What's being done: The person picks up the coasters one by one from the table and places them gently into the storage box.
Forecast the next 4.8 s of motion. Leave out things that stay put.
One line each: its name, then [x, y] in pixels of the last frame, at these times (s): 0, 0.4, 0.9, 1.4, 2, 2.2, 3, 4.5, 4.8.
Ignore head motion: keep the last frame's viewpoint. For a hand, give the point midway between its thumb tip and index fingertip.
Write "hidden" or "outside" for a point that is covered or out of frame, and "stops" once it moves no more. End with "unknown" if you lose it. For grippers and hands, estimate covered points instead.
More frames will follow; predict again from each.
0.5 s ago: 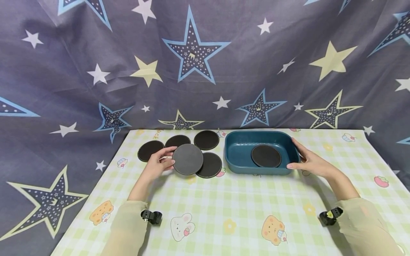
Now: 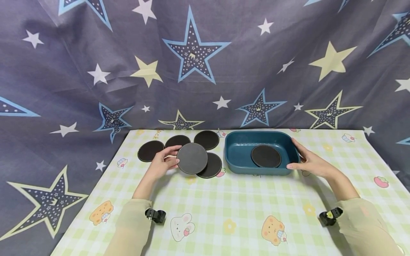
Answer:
round black coaster: [192, 159] [196, 156] [200, 155] [206, 152] [215, 148] [218, 147] [233, 146] [258, 150] [262, 153]
left hand: [175, 153] [178, 151] [183, 149] [188, 146] [197, 143] [200, 142] [216, 140] [243, 142] [246, 145]

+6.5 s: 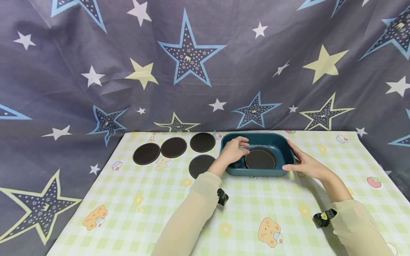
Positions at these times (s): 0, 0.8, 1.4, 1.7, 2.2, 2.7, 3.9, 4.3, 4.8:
left hand: [243, 145] [239, 145] [222, 146] [211, 148] [198, 153] [192, 158] [190, 166] [191, 167] [194, 169]

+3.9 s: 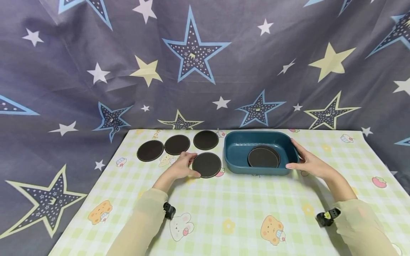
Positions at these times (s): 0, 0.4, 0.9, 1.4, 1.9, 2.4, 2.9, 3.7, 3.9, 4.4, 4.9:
round black coaster: [207, 165] [207, 165] [208, 166] [209, 165] [205, 160] [203, 153] [207, 148] [218, 146] [222, 145] [231, 144] [239, 144]
left hand: [194, 164] [194, 165] [197, 166] [196, 162] [188, 154] [185, 149] [189, 146] [200, 143] [203, 142] [212, 141] [220, 140]

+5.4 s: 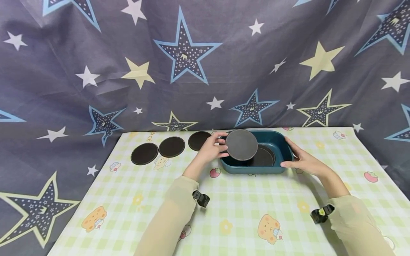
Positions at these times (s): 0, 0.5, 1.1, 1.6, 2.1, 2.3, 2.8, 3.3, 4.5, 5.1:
round black coaster: [242, 145] [249, 146] [255, 148] [256, 151] [257, 153] [257, 154] stops
left hand: [223, 140] [231, 140] [237, 142] [240, 144] [240, 147] [240, 148] [239, 152] [240, 148] [218, 139] [188, 138]

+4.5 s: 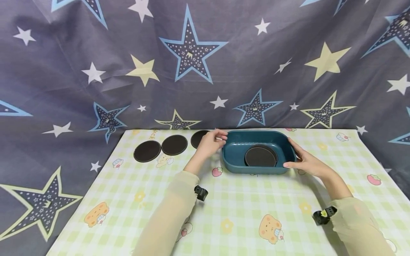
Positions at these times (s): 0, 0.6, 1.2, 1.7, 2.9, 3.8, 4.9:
left hand: [221, 138] [191, 136] [161, 136] [143, 140] [136, 149] [134, 153] [130, 157]

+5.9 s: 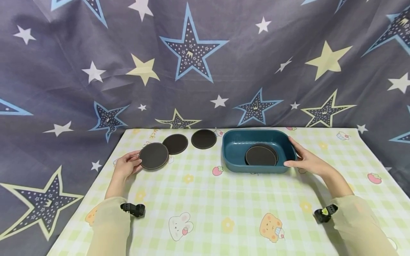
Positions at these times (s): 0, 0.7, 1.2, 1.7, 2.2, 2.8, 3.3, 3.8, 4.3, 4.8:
round black coaster: [154, 156] [165, 156] [175, 155] [182, 154] [189, 151] [196, 148] [203, 145] [211, 144] [221, 144] [230, 144]
left hand: [137, 155] [148, 154] [158, 152] [165, 151] [171, 148] [179, 145] [186, 142] [194, 140] [203, 140] [212, 139]

